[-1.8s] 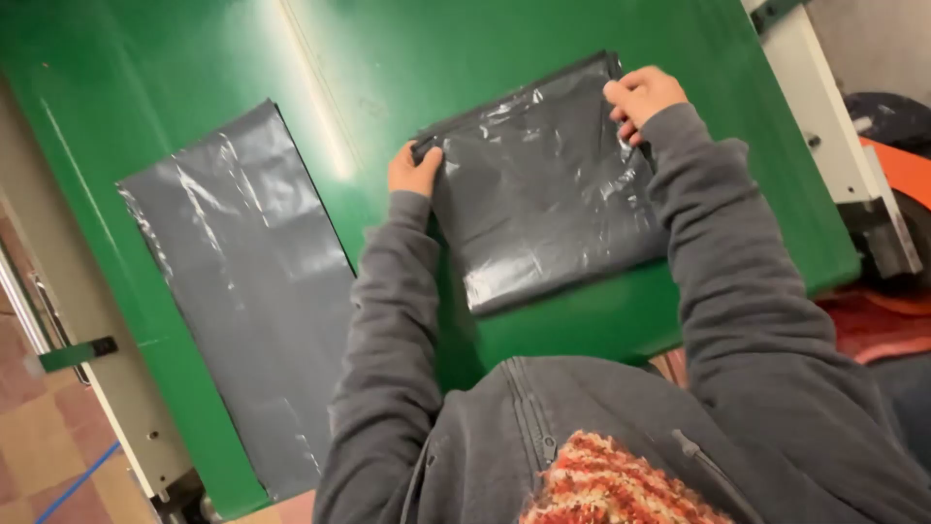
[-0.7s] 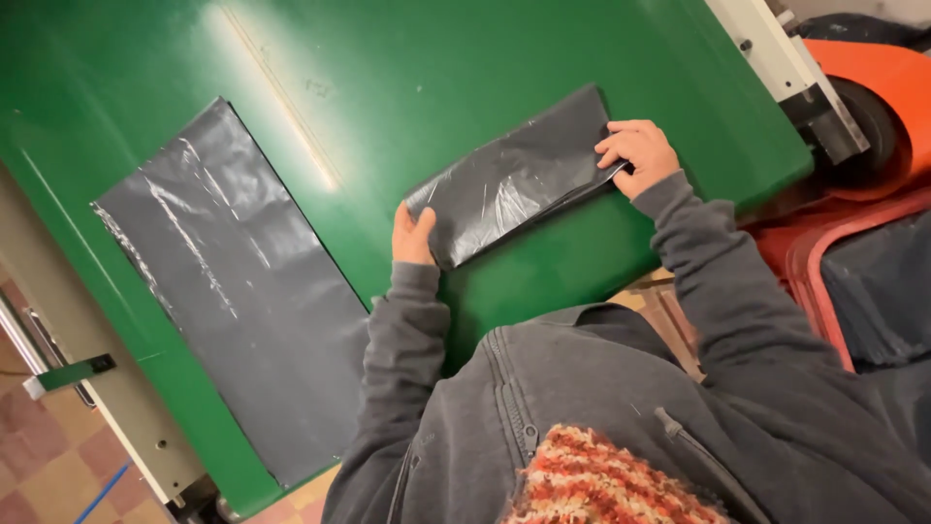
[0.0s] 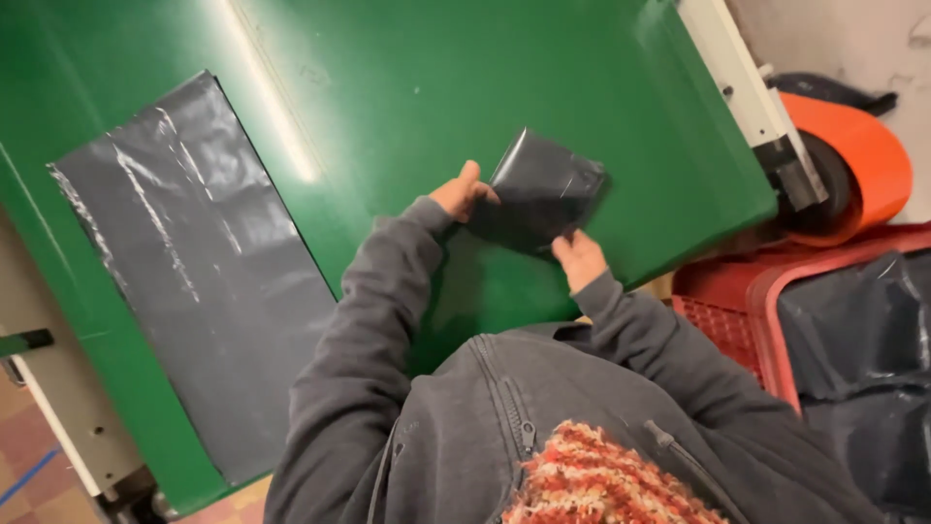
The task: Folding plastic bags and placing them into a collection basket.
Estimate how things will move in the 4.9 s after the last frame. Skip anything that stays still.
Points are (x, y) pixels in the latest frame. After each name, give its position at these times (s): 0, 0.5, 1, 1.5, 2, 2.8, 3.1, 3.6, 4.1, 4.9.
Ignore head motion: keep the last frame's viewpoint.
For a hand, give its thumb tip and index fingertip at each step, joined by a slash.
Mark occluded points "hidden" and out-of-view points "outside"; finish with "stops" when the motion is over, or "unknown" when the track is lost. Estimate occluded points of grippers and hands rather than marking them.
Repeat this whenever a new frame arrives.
dark gray plastic bag: (538, 189) (542, 182) (540, 188) (540, 188) (540, 188) (540, 188) (540, 188) (540, 188) (540, 188) (560, 205)
dark gray plastic bag: (196, 269) (196, 269) (237, 302) (221, 297) (308, 242) (299, 211) (317, 253) (315, 262) (374, 239) (555, 181)
left hand: (484, 170)/(500, 211) (487, 183)/(471, 178) (371, 445)/(314, 410) (327, 445)/(291, 430) (205, 323)/(199, 318) (190, 223)/(241, 210) (177, 312)/(227, 281) (306, 355)/(300, 351) (314, 256)/(295, 266) (543, 177)/(503, 163)
right hand: (556, 241)/(547, 230) (595, 207)/(591, 198) (408, 419)/(346, 406) (347, 397)/(330, 397) (351, 220)/(354, 207) (250, 156)/(237, 142) (335, 240)/(316, 245) (307, 348)/(265, 342) (384, 256)/(378, 253) (582, 191)/(634, 164)

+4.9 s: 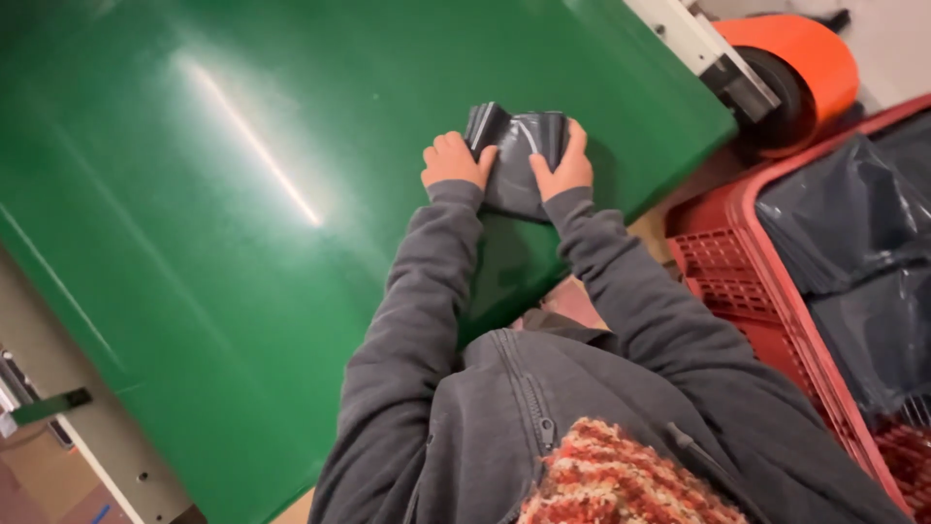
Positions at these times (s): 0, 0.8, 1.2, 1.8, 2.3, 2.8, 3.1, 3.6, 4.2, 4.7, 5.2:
dark gray plastic bag: (519, 172) outside outside hidden hidden hidden hidden hidden hidden hidden hidden
dark gray plastic bag: (518, 157) outside outside hidden hidden hidden hidden hidden hidden hidden hidden
dark gray plastic bag: hidden hidden hidden (454, 77) (476, 153) (486, 152) (488, 199) (497, 179) (494, 184) (509, 215) (531, 208)
left hand: (497, 149)/(459, 145) (676, 255)/(703, 209) (550, 268)/(552, 228) (532, 272)/(517, 233) (527, 316)/(499, 260) (516, 300)/(515, 289) (462, 314)/(461, 300) (397, 161)/(388, 165) (394, 209)/(456, 186) (477, 285)/(444, 266) (537, 250)/(541, 252)
right hand: (535, 153)/(576, 117) outside outside (878, 210)/(883, 186) (590, 172)/(629, 129) (606, 151)/(617, 110) (668, 158)/(650, 167) (522, 82)/(533, 47) (516, 107)/(505, 96) (603, 210)/(585, 204) (549, 296)/(523, 278)

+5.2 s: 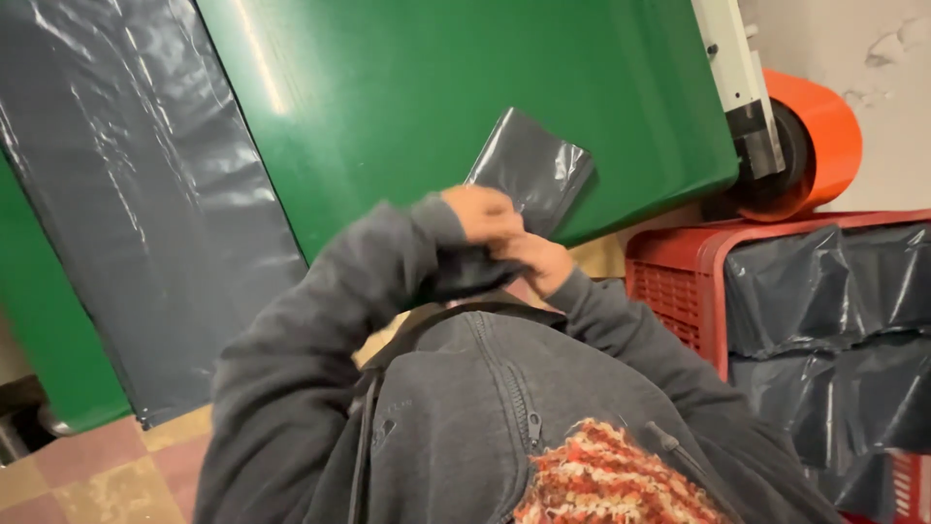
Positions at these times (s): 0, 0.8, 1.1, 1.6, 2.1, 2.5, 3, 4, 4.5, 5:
dark gray plastic bag: (521, 182) (525, 172) (525, 172) (525, 172) (525, 172) (525, 172) (525, 172) (525, 172) (582, 185) (577, 178)
dark gray plastic bag: (138, 189) (191, 243) (207, 205) (275, 207) (285, 131) (261, 147) (272, 194) (332, 182) (582, 173) (567, 166)
left hand: (511, 229)/(512, 232) (371, 305)/(321, 268) (237, 376)/(203, 342) (152, 340)/(140, 328) (76, 111)/(51, 103) (150, 139)/(166, 127) (127, 266)/(77, 249) (265, 194)/(234, 189) (554, 155)/(532, 142) (573, 156)/(555, 136)
right hand: (504, 281)/(484, 253) (414, 269)/(400, 234) (328, 335)/(263, 331) (359, 241)/(357, 218) (219, 33)/outside (223, 66)/(211, 44) (295, 210)/(268, 209) (338, 211)/(342, 218) (626, 170)/(672, 159) (622, 171)/(678, 146)

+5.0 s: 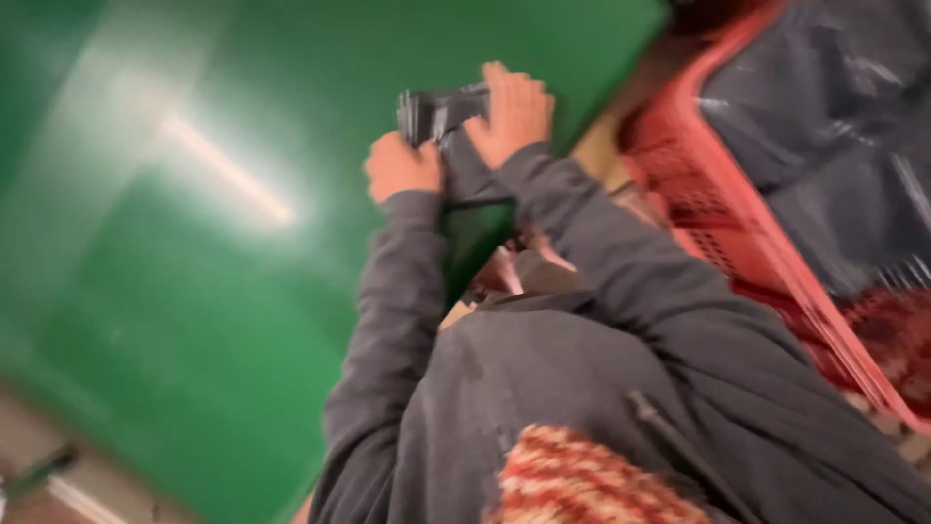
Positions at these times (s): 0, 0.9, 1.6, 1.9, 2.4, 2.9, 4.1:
dark gray plastic bag: (458, 148) outside hidden hidden hidden hidden hidden
dark gray plastic bag: (455, 140) outside hidden hidden hidden hidden hidden
dark gray plastic bag: hidden hidden outside outside outside (230, 230) (253, 161)
left hand: (427, 144)/(401, 142) (444, 225)/(435, 211) (406, 243)/(389, 232) (412, 260)/(390, 246) (441, 289)/(399, 261) (435, 282)/(430, 275) (205, 190)/(201, 194)
right hand: (468, 122)/(485, 66) outside unknown

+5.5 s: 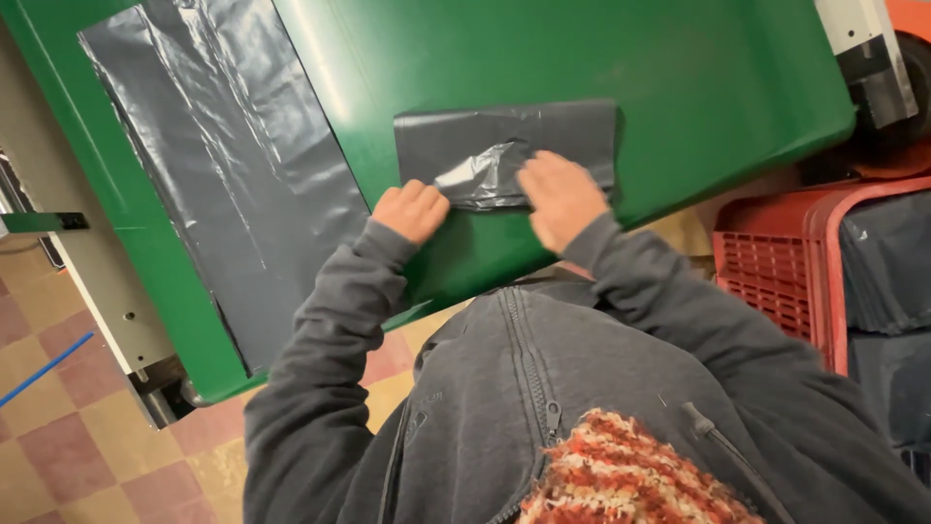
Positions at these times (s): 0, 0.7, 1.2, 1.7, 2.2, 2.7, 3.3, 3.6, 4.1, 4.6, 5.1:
dark gray plastic bag: (505, 154) (571, 134) (568, 132) (568, 132) (568, 132) (568, 132) (568, 132) (568, 132) (568, 132) (568, 132) (556, 132)
dark gray plastic bag: (225, 175) (225, 175) (262, 221) (245, 176) (326, 151) (351, 119) (320, 166) (313, 177) (364, 188) (401, 168) (561, 122)
left hand: (433, 213)/(434, 205) (532, 116)/(513, 122) (425, 313)/(365, 260) (355, 317)/(325, 296) (217, 249)/(216, 237) (194, 94)/(180, 93) (163, 186)/(236, 160) (211, 241)/(169, 218) (328, 283)/(332, 272) (340, 175)/(311, 172) (508, 113)/(488, 93)
right hand: (537, 206)/(527, 175) (603, 164)/(590, 158) (449, 291)/(410, 258) (359, 289)/(334, 283) (404, 142)/(396, 125) (284, 22)/outside (305, 136)/(278, 130) (341, 182)/(319, 178) (361, 272)/(330, 261) (417, 201)/(415, 197) (599, 116)/(630, 93)

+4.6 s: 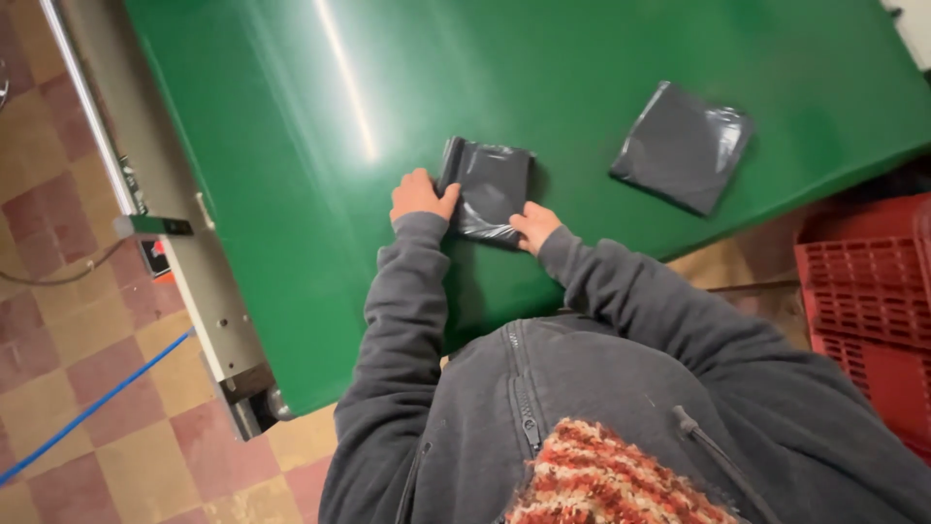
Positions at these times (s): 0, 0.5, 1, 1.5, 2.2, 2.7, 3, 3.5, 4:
dark gray plastic bag: (682, 148) (669, 146) (698, 150) (750, 182) outside outside hidden hidden hidden
dark gray plastic bag: (487, 191) (677, 136) (709, 140) (764, 174) outside outside hidden hidden hidden
dark gray plastic bag: hidden hidden hidden hidden hidden hidden outside (702, 70) (669, 73)
left hand: (458, 187)/(429, 185) (650, 120)/(630, 103) (688, 115)/(667, 100) (751, 155)/(737, 135) (759, 190)/(774, 162) (741, 197)/(749, 181) (735, 191)/(738, 165) (685, 268)/(692, 224) (655, 237)/(654, 230)
right hand: (513, 217)/(509, 214) (716, 129)/(746, 108) (751, 130)/(785, 103) (804, 173)/(880, 120) outside outside unknown

